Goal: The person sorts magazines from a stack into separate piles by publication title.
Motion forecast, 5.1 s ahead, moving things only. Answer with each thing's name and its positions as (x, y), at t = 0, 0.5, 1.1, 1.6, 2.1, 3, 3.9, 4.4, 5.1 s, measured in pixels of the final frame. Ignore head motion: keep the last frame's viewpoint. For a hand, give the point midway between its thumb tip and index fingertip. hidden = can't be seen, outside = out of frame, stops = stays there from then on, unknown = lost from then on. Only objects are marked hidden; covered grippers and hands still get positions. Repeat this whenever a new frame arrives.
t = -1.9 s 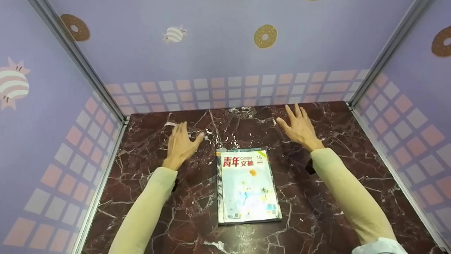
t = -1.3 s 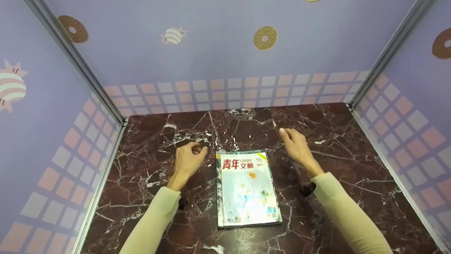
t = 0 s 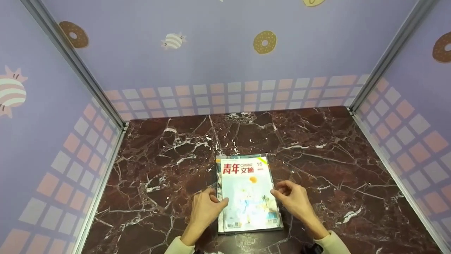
light blue magazine with red title: (248, 193) (248, 193) (249, 193) (251, 194) (255, 192) (254, 167) (241, 132) (237, 131) (236, 131)
left hand: (220, 192) (223, 209) (225, 212) (228, 217) (232, 213) (233, 188) (222, 147) (218, 144) (217, 143)
right hand: (271, 186) (272, 201) (272, 210) (273, 211) (276, 213) (275, 187) (260, 145) (254, 141) (252, 141)

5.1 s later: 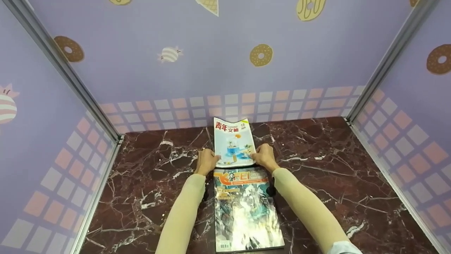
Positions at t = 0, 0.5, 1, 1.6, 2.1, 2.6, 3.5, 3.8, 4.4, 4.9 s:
left hand: (214, 156) (215, 158) (215, 159) (214, 159) (213, 159) (212, 159) (214, 176) (212, 184) (215, 202) (220, 216)
right hand: (250, 153) (251, 156) (251, 156) (253, 156) (259, 157) (263, 162) (266, 180) (267, 190) (269, 205) (270, 213)

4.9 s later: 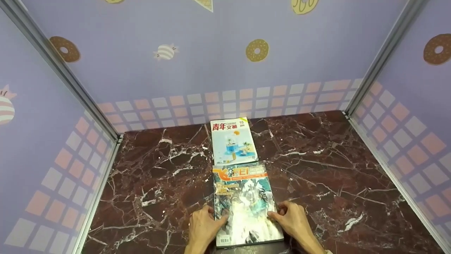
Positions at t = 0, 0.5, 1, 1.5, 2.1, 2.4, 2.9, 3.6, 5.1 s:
teal fantasy magazine with orange title: (246, 203) (245, 203) (246, 203) (246, 203) (250, 204) (251, 203) (256, 199) (270, 181) (286, 142)
left hand: (220, 212) (219, 219) (221, 223) (223, 223) (228, 223) (229, 221) (234, 216) (248, 199) (267, 157)
right hand: (269, 207) (270, 218) (270, 218) (272, 217) (275, 217) (275, 216) (278, 212) (292, 195) (308, 148)

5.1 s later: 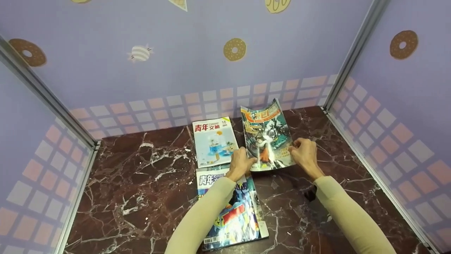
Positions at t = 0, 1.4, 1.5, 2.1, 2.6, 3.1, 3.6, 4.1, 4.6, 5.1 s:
left hand: (251, 156) (250, 149) (250, 150) (250, 151) (250, 150) (251, 142) (228, 170) (209, 197) (204, 218) (207, 224)
right hand: (289, 144) (287, 140) (288, 140) (288, 143) (287, 143) (273, 148) (263, 176) (254, 201) (249, 222) (248, 223)

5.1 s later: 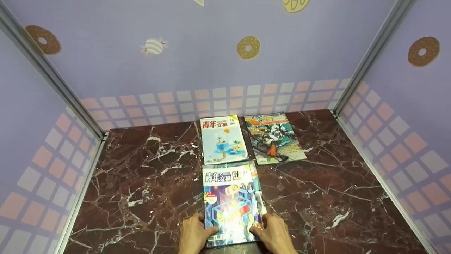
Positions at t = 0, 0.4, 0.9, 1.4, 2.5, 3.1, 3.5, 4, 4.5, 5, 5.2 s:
colorful purple and blue magazine: (230, 205) (230, 204) (229, 204) (229, 204) (223, 195) (216, 186) (207, 175) (194, 162) (182, 153) (176, 147) (174, 145)
left hand: (210, 221) (210, 222) (207, 223) (206, 220) (202, 217) (195, 209) (187, 198) (174, 185) (163, 174) (157, 164) (156, 162)
right hand: (253, 223) (252, 220) (250, 223) (249, 223) (246, 222) (241, 212) (233, 198) (219, 182) (207, 171) (199, 162) (196, 159)

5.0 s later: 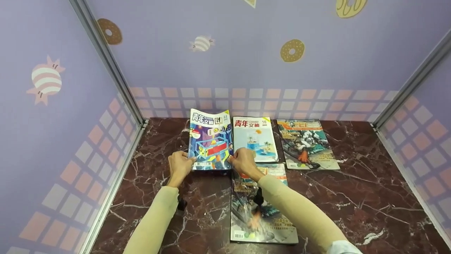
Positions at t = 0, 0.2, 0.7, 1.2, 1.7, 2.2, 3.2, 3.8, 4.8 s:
left hand: (191, 154) (190, 152) (188, 150) (188, 151) (188, 151) (187, 148) (214, 168) (227, 194) (233, 211)
right hand: (229, 158) (227, 155) (223, 150) (223, 151) (222, 150) (230, 149) (270, 179) (288, 204) (288, 219)

